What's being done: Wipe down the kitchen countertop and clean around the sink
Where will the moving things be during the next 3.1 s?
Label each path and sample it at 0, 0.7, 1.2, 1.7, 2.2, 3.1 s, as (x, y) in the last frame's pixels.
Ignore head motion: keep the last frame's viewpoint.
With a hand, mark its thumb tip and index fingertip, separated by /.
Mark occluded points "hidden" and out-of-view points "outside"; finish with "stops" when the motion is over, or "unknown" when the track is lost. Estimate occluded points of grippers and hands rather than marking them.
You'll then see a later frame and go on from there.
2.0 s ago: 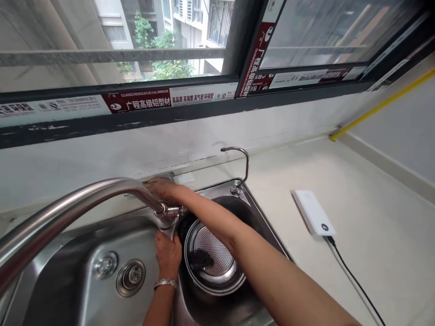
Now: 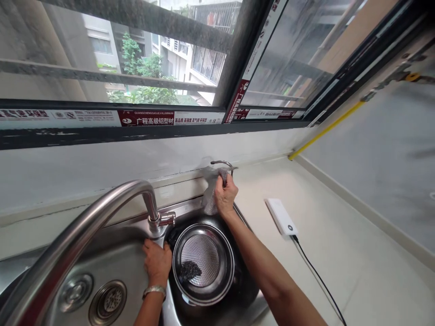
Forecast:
grey cleaning cloth: (213, 188) (199, 187) (231, 177) (195, 190) (214, 183) (164, 189)
right hand: (217, 177)/(215, 177) (193, 188)/(193, 181) (216, 178)/(220, 174) (180, 194)/(182, 185) (205, 183)/(208, 177) (166, 198)/(149, 197)

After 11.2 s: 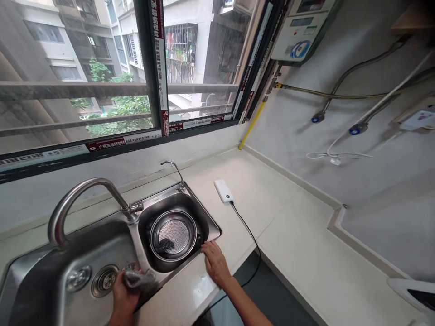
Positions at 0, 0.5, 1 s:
grey cleaning cloth: hidden (157, 239) (142, 178)

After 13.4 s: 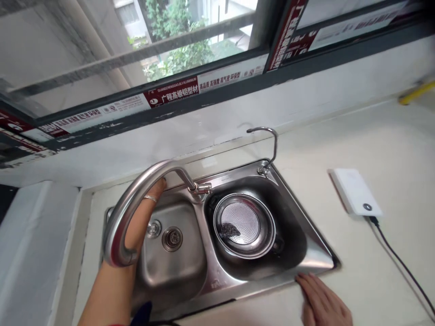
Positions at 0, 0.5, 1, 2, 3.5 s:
grey cleaning cloth: hidden (166, 201) (183, 231) (207, 215) (213, 221)
right hand: (306, 301)/(298, 277) (305, 293)/(294, 273) (303, 287)/(289, 267) (303, 305)/(305, 286) (304, 306)/(308, 289)

